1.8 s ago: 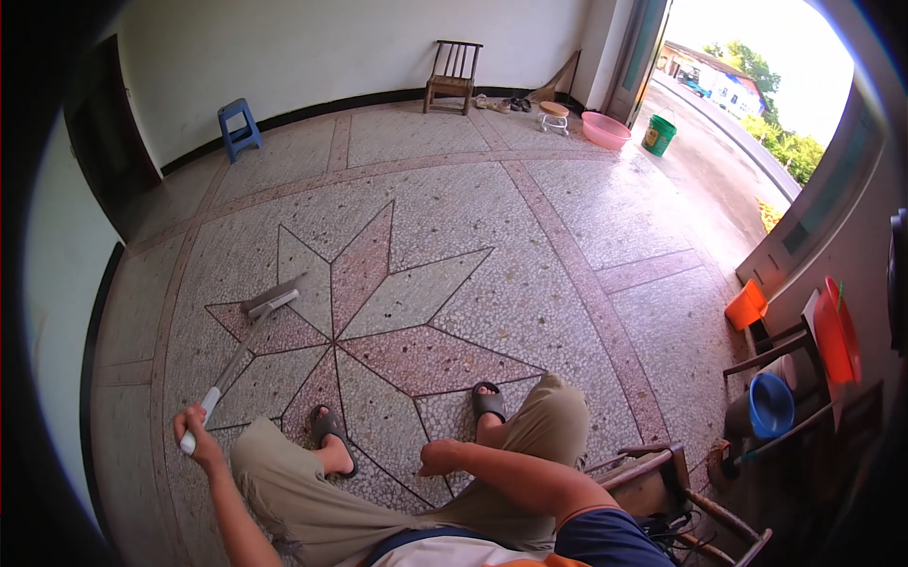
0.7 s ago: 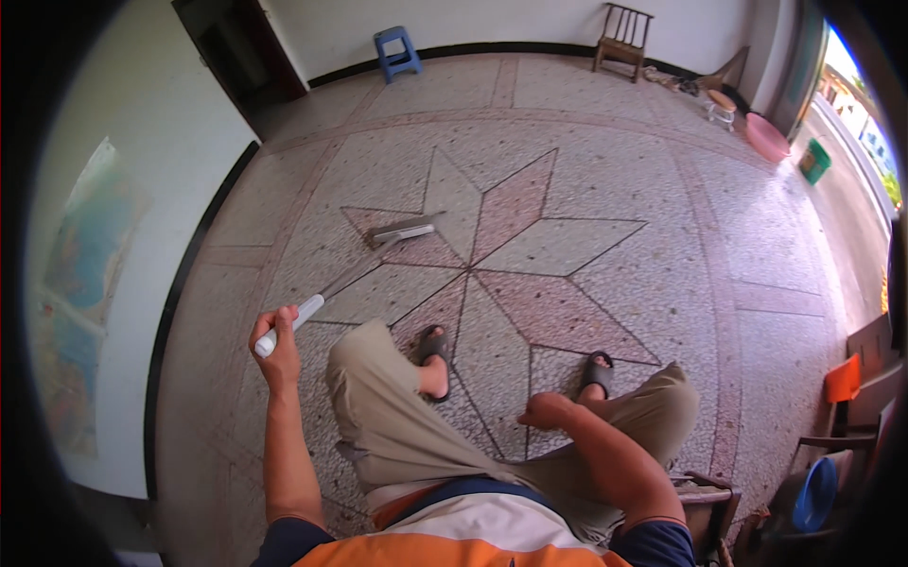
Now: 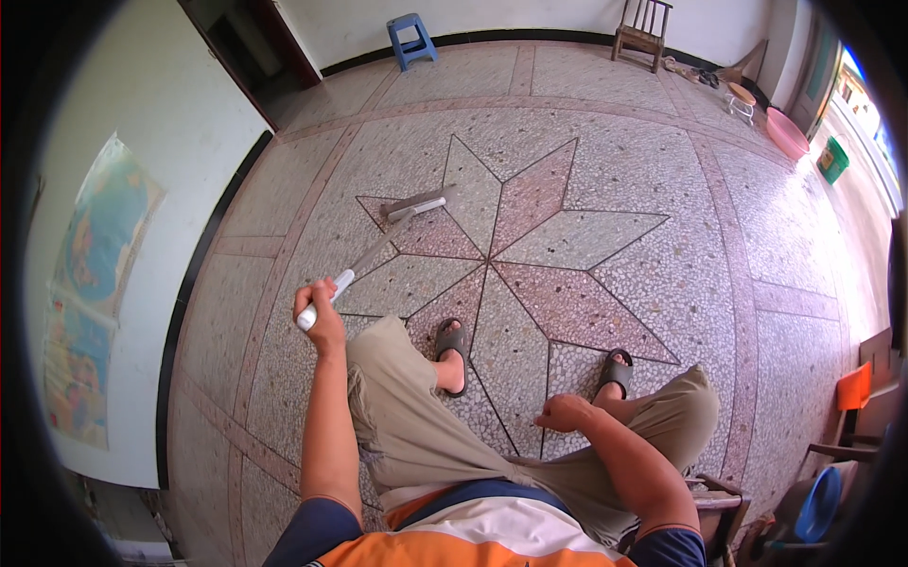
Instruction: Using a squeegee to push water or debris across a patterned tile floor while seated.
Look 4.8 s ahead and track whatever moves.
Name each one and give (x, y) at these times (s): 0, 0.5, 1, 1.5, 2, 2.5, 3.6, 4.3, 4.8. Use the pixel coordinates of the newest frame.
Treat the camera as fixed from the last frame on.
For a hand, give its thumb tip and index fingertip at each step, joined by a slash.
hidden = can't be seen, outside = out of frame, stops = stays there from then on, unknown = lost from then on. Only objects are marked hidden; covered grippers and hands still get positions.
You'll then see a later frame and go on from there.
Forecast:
long-handled floor squeegee with white grip: (366, 259) (391, 216) (397, 264) (380, 296) (421, 221) (426, 220) (451, 244) (476, 219) (476, 305)
left hand: (318, 282)/(324, 290) (376, 238)/(374, 238) (363, 314)/(362, 312) (286, 356)/(297, 362) (396, 247)/(397, 248) (402, 249)/(400, 249) (386, 276)/(389, 283) (448, 259)/(445, 260) (390, 414)/(386, 401)

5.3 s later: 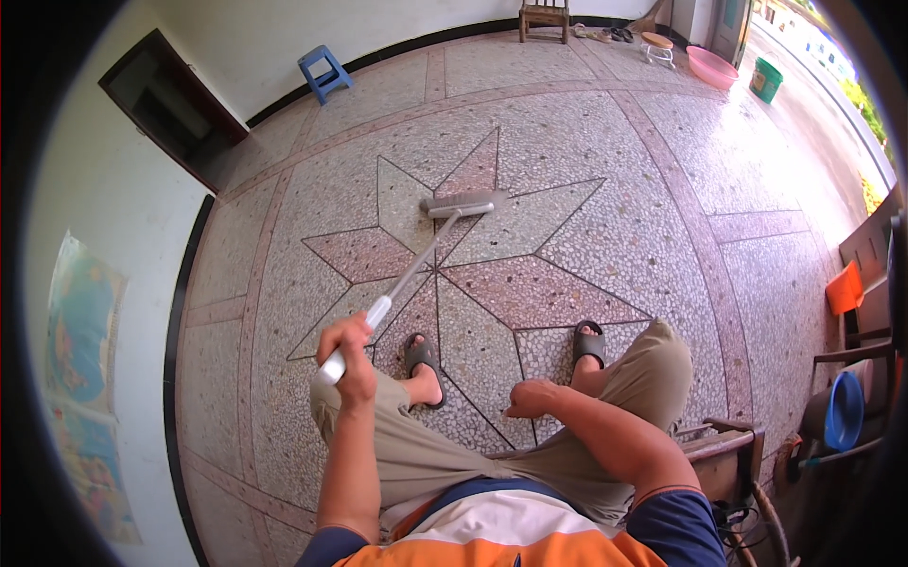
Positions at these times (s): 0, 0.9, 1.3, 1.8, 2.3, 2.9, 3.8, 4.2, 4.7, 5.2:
long-handled floor squeegee with white grip: (409, 274) (451, 249) (439, 325) (464, 261) (476, 200) (474, 290) (506, 238) (508, 202) (501, 290) (495, 313)
left hand: (352, 329)/(356, 337) (430, 308)/(424, 310) (369, 475)/(368, 450) (427, 324)/(422, 334) (460, 235)/(455, 238) (443, 403)/(430, 398) (480, 289)/(470, 296) (494, 249)/(486, 248) (464, 405)/(448, 398) (422, 441)/(417, 428)

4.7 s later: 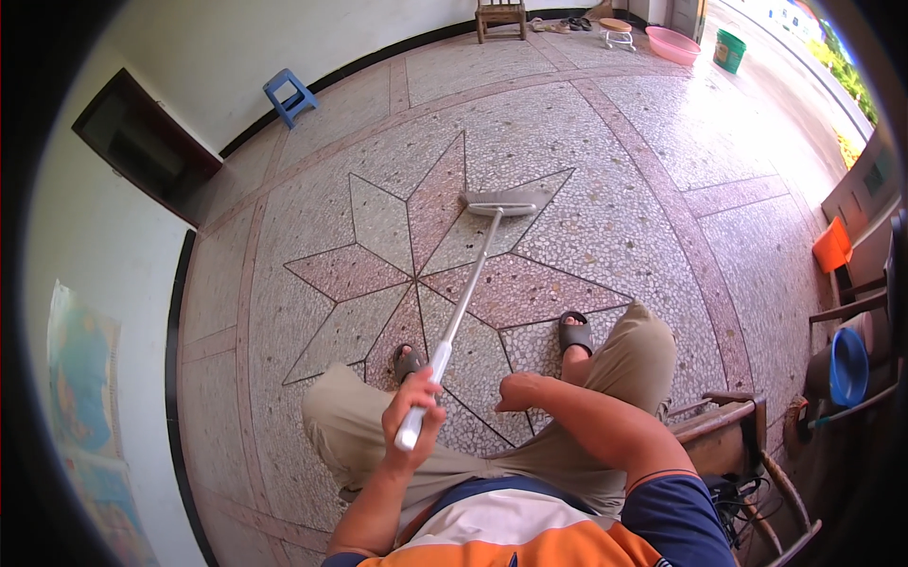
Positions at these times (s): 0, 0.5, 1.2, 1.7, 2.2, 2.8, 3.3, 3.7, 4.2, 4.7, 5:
long-handled floor squeegee with white grip: (467, 292) (455, 316) (502, 191) (496, 258) (470, 319) (521, 218) (531, 216) (502, 303) (501, 315) (550, 219) (546, 212)
left hand: (444, 408)/(429, 404) (397, 447)/(394, 434) (487, 231)/(481, 233) (469, 355)/(461, 354) (409, 462)/(408, 447) (509, 270)/(499, 274) (518, 296)/(508, 291) (469, 436)/(452, 430) (462, 453)/(451, 444) (538, 289)/(525, 288) (536, 285)/(525, 281)

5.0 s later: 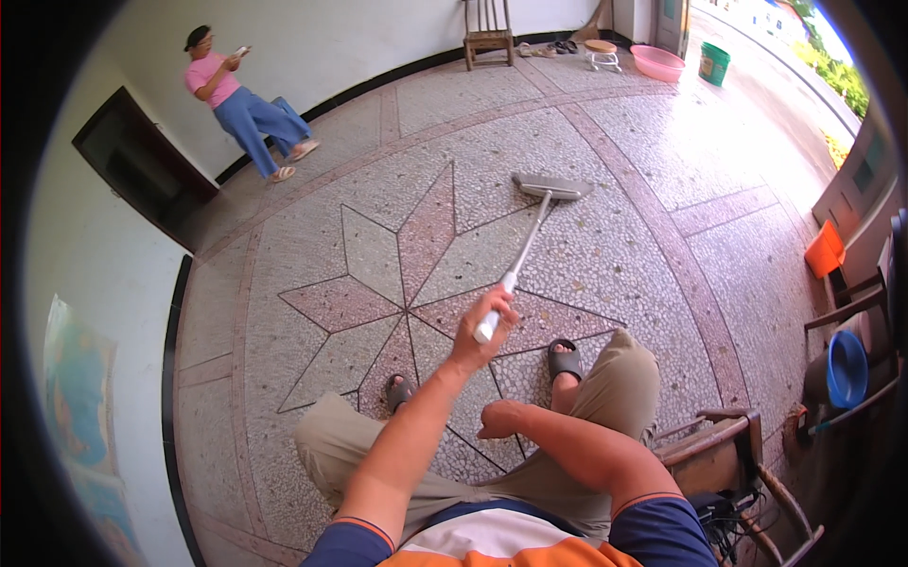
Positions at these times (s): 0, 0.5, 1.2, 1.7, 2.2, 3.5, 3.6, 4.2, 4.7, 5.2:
long-handled floor squeegee with white grip: (525, 247) (488, 349) (516, 317) (541, 249) (510, 331) (552, 264) (555, 272) (451, 391) (515, 333) (543, 270)
left hand: (517, 318)/(506, 314) (454, 470)/(440, 465) (504, 416)/(487, 416) (538, 318)/(527, 316) (479, 448)/(468, 445) (534, 344)/(525, 338) (529, 364)/(520, 357) (354, 520)/(359, 494) (482, 440)/(469, 441) (526, 355)/(514, 353)

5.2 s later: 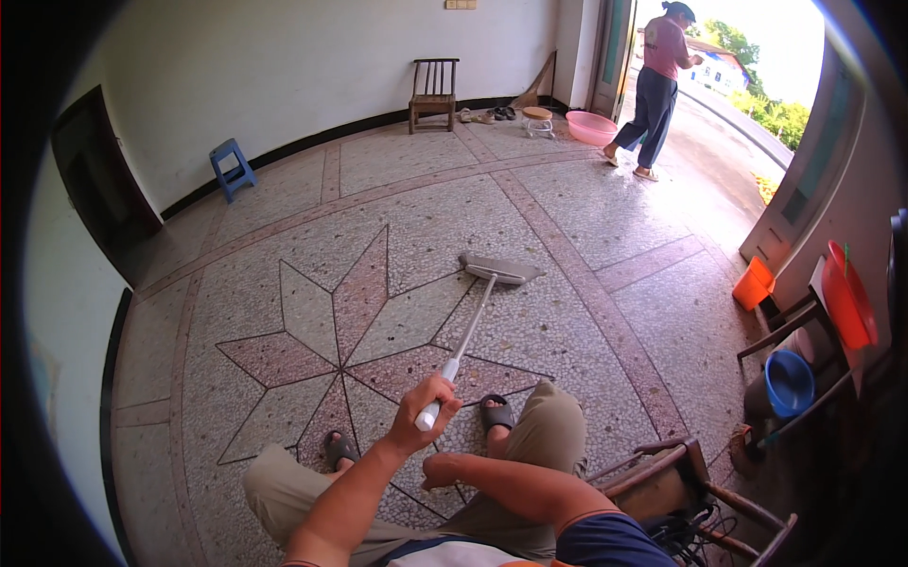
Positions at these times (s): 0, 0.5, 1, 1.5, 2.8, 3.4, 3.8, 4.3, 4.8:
long-handled floor squeegee with white grip: (471, 329) (417, 392) (400, 419) (448, 328) (368, 420) (416, 326) (403, 349) (336, 420) (365, 374)
left hand: (459, 404)/(448, 403) (360, 493)/(347, 493) (342, 543)/(337, 528) (432, 402)/(424, 399) (278, 550)/(280, 529) (403, 389)/(396, 385) (384, 433)/(376, 427) (239, 544)/(243, 524) (323, 449)/(321, 453)

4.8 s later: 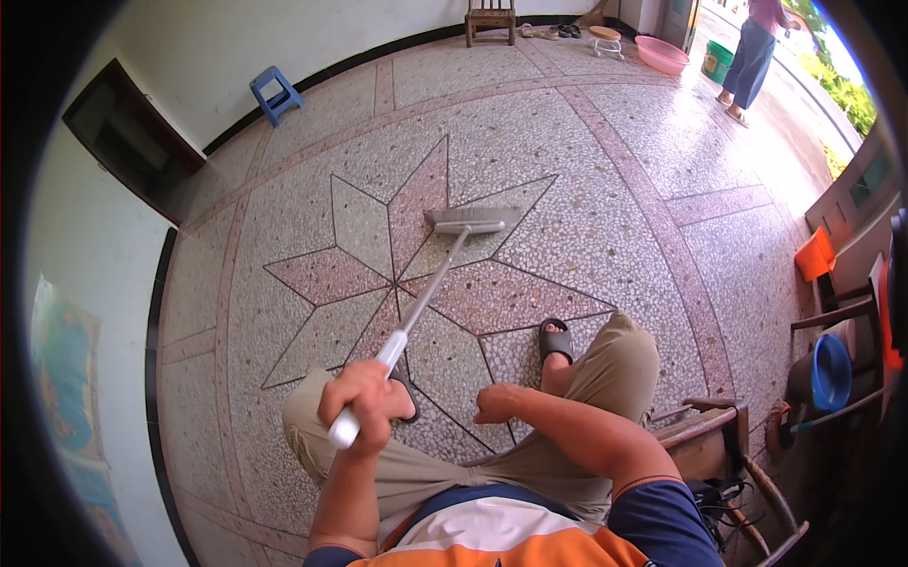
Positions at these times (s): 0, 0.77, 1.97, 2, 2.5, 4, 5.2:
long-handled floor squeegee with white grip: (427, 293) (414, 270) (401, 275) (404, 267) (396, 253) (378, 249) (335, 343)
left hand: (372, 385)/(369, 389) (370, 355)/(365, 355) (354, 358)/(348, 366) (356, 338)/(352, 346) (378, 329)/(370, 332) (360, 323)/(355, 324) (238, 468)/(245, 455)

